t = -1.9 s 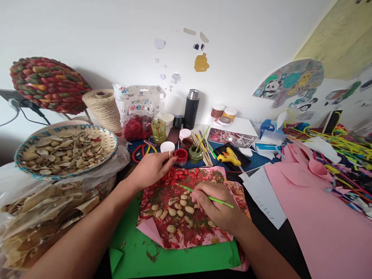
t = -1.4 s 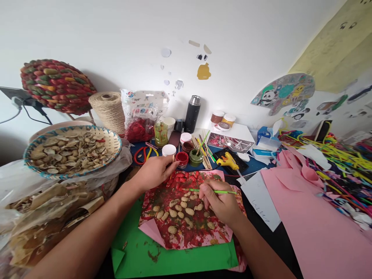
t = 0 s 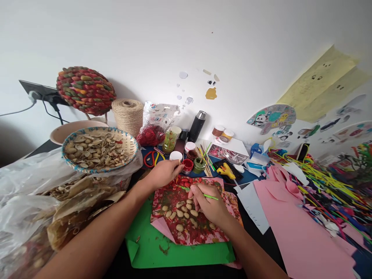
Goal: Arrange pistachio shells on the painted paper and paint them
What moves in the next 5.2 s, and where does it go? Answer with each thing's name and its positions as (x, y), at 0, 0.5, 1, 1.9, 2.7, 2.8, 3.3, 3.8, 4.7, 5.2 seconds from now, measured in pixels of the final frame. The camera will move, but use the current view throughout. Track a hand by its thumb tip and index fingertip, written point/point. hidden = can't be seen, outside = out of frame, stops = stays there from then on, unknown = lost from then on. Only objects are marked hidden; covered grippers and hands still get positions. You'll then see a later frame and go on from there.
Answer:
green paintbrush: (199, 194) (199, 193) (197, 192) (202, 198) (211, 200) (211, 201) (212, 198) (210, 196) (209, 199) (205, 200)
right hand: (191, 185)/(190, 200) (191, 183)/(191, 201) (189, 181)/(189, 199) (196, 187)/(194, 204) (205, 189)/(202, 206) (205, 189)/(203, 207) (207, 187)/(203, 204) (205, 185)/(201, 202) (203, 188)/(199, 203) (198, 189)/(195, 205)

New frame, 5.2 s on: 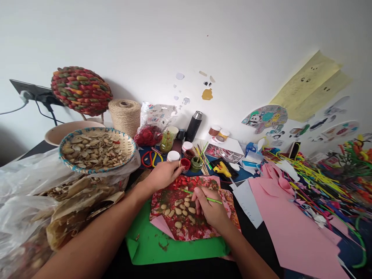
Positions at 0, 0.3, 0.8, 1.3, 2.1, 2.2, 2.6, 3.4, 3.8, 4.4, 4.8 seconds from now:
green paintbrush: (202, 197) (196, 195) (195, 195) (198, 195) (212, 195) (211, 195) (216, 198) (219, 203) (217, 203) stops
thin wooden stick: (179, 167) (179, 167) (179, 167) (178, 167) (178, 168) (178, 168) (178, 170) (182, 183) (182, 182) (180, 182) (182, 185)
left hand: (182, 167)/(181, 172) (182, 167)/(180, 172) (182, 167)/(180, 172) (182, 167)/(179, 171) (182, 166)/(178, 171) (182, 166)/(178, 171) (183, 165)/(177, 172) (190, 177)/(181, 185) (191, 177)/(181, 185) (188, 177)/(178, 183) (192, 180)/(182, 188)
right hand: (195, 187)/(193, 202) (189, 185)/(189, 201) (187, 185)/(187, 201) (191, 185)/(190, 201) (206, 185)/(201, 200) (205, 184)/(201, 199) (211, 186)/(206, 201) (214, 192)/(208, 208) (212, 192)/(205, 208) stops

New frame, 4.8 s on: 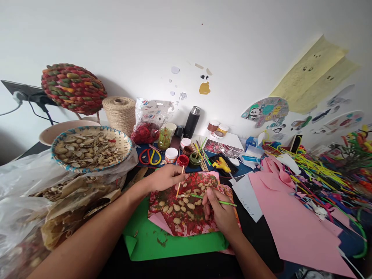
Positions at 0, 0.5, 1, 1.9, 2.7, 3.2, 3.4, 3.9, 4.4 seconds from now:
green paintbrush: (213, 200) (212, 200) (202, 196) (204, 197) (200, 196) (203, 197) (204, 195) (198, 200) (196, 198)
thin wooden stick: (180, 181) (179, 176) (173, 170) (175, 173) (174, 171) (173, 170) stops
pistachio shell: (179, 197) (177, 191) (172, 184) (174, 184) (172, 184) (171, 183) (172, 184) (168, 185) (166, 188)
left hand: (190, 176)/(180, 184) (186, 169)/(177, 177) (179, 163)/(172, 171) (181, 167)/(174, 174) (180, 164)/(174, 172) (180, 162)/(173, 170) (180, 164)/(175, 171) (179, 165)/(174, 172) (178, 161)/(171, 170)
right hand: (208, 188)/(204, 205) (205, 188)/(200, 204) (194, 186)/(192, 201) (197, 186)/(195, 202) (192, 185)/(190, 200) (195, 185)/(193, 200) (195, 184)/(194, 198) (188, 190)/(188, 206) (187, 188)/(187, 203)

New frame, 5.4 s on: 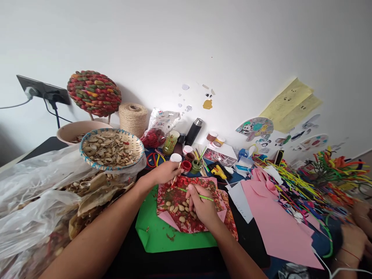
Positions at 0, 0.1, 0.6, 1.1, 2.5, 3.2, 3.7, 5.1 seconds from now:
green paintbrush: (195, 195) (196, 196) (197, 201) (196, 201) (196, 199) (193, 198) (193, 203) (186, 202)
right hand: (190, 185)/(188, 199) (191, 186)/(189, 201) (189, 189)/(188, 205) (189, 189)/(186, 205) (190, 189)/(189, 203) (188, 188)/(186, 202) (189, 194)/(186, 209) (179, 193)/(179, 209)

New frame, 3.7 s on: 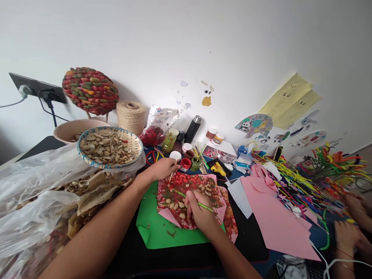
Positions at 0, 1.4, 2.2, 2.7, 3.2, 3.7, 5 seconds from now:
right hand: (189, 191)/(187, 206) (180, 190)/(180, 206) (191, 187)/(188, 202) stops

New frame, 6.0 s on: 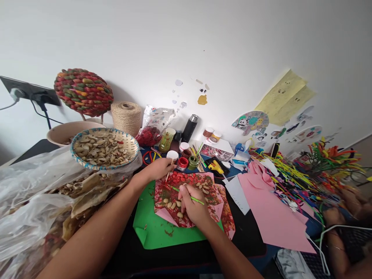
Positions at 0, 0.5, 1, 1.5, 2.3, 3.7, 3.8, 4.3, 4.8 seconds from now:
green paintbrush: (188, 196) (195, 201) (196, 198) (195, 199) (188, 197) (188, 195) (186, 195) (185, 195) (185, 198)
right hand: (182, 185)/(180, 200) (188, 190)/(186, 205) (190, 186)/(187, 200) (188, 188)/(186, 202) (182, 187)/(180, 201) (182, 185)/(179, 200) (180, 185)/(178, 200) (178, 186)/(176, 201) (178, 188)/(176, 203)

